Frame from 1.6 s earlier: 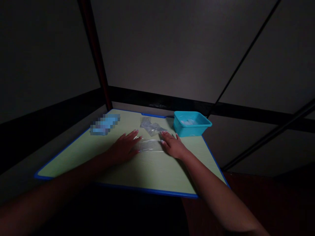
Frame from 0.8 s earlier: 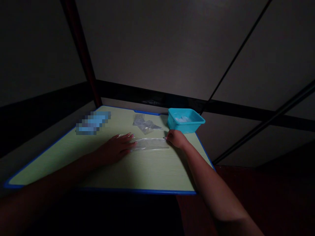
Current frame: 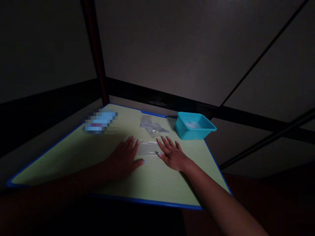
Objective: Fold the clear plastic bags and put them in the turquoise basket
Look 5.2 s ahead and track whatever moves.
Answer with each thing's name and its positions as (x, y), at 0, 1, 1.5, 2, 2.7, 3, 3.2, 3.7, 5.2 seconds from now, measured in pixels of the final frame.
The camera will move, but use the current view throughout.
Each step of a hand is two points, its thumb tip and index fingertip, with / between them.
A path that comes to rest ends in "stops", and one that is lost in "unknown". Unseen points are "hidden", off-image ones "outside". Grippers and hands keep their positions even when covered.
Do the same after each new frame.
clear plastic bag: (149, 147) (140, 148) (138, 149) (140, 149) (139, 149) (139, 149) (138, 149) (143, 148) (141, 149)
left hand: (143, 160)/(138, 144) (134, 143)/(131, 140) (133, 141)/(134, 142) (135, 138)/(132, 144) (133, 132)/(123, 141) (131, 143)/(125, 141) (132, 138)/(125, 136) (134, 145)/(126, 143) (132, 140)/(126, 143)
right hand: (158, 154)/(157, 140) (143, 159)/(141, 148) (140, 157)/(139, 149) (139, 161)/(136, 144) (140, 161)/(136, 144) (139, 163)/(135, 146) stops

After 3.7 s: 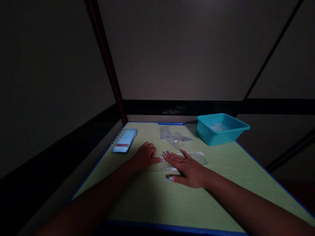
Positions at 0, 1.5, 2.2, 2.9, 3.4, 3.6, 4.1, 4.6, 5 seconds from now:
left hand: (160, 160)/(152, 159) (157, 155)/(152, 159) (166, 156)/(166, 160) (153, 136)/(166, 148) (149, 136)/(162, 146) (151, 138)/(162, 148) (153, 136)/(162, 149) (157, 141)/(157, 147) (163, 153)/(160, 158)
right hand: (170, 181)/(163, 157) (170, 182)/(163, 159) (169, 181)/(165, 151) (172, 173)/(170, 150) (170, 175)/(167, 151) (172, 169)/(170, 148) (180, 155)/(180, 141) (184, 151)/(183, 138) (192, 152)/(195, 148)

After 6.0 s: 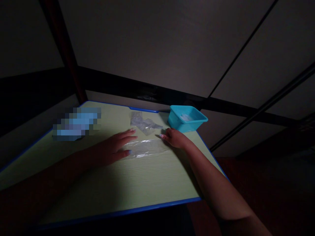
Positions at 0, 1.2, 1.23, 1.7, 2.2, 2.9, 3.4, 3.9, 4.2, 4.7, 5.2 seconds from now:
clear plastic bag: (143, 148) (146, 147) (146, 147) (147, 147) (147, 147) (147, 148) (147, 149) (147, 147) stops
left hand: (132, 152)/(139, 139) (132, 173)/(145, 155) stops
right hand: (161, 135)/(166, 137) (164, 143)/(167, 143) (164, 143)/(167, 144) (163, 138)/(166, 139) (163, 147)/(166, 144) (164, 138)/(166, 140) (164, 140)/(166, 142) (164, 138)/(167, 141) (163, 136)/(166, 140) (163, 136)/(167, 139) (162, 133)/(168, 136)

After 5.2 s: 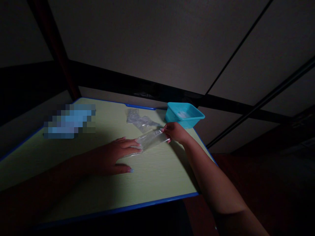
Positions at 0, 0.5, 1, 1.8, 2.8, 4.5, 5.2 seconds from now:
clear plastic bag: (145, 142) (147, 141) (147, 140) (146, 137) (146, 137) (128, 148) (126, 151)
left hand: (130, 171)/(142, 152) (133, 175)/(144, 151) (133, 175)/(144, 151) (133, 175)/(144, 152) (133, 174)/(144, 152) (122, 122)/(122, 139) (130, 131)/(129, 134)
right hand: (159, 131)/(165, 134) (159, 124)/(165, 128) (158, 124)/(164, 128) (157, 118)/(153, 129) (142, 150)/(140, 149) (142, 153)/(137, 130) (141, 154)/(135, 132)

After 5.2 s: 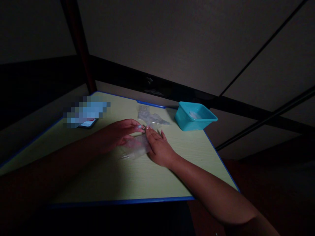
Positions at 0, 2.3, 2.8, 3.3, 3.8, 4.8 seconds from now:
right hand: (150, 150)/(146, 128) (140, 173)/(132, 162) (138, 173)/(131, 155) (143, 156)/(138, 136) (142, 157)/(138, 133) (138, 165)/(134, 141)

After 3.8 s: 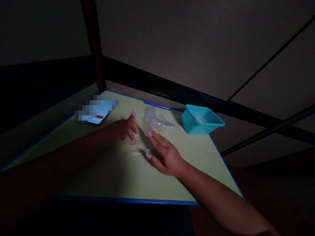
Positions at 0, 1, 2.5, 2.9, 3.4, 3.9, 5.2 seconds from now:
clear plastic bag: (141, 142) (137, 144) (142, 140) (148, 140) (149, 144) (149, 142) (141, 142)
left hand: (137, 112)/(137, 133) (135, 138)/(137, 135) (156, 154)/(156, 136) (150, 145)/(151, 128) (151, 154)/(150, 137) (152, 151)/(149, 134) (137, 125)/(144, 123)
right hand: (148, 157)/(145, 134) (143, 165)/(140, 141) (140, 169)/(140, 138) (143, 158)/(148, 130) (146, 157)/(150, 133) (149, 154)/(150, 132) (146, 163)/(136, 157)

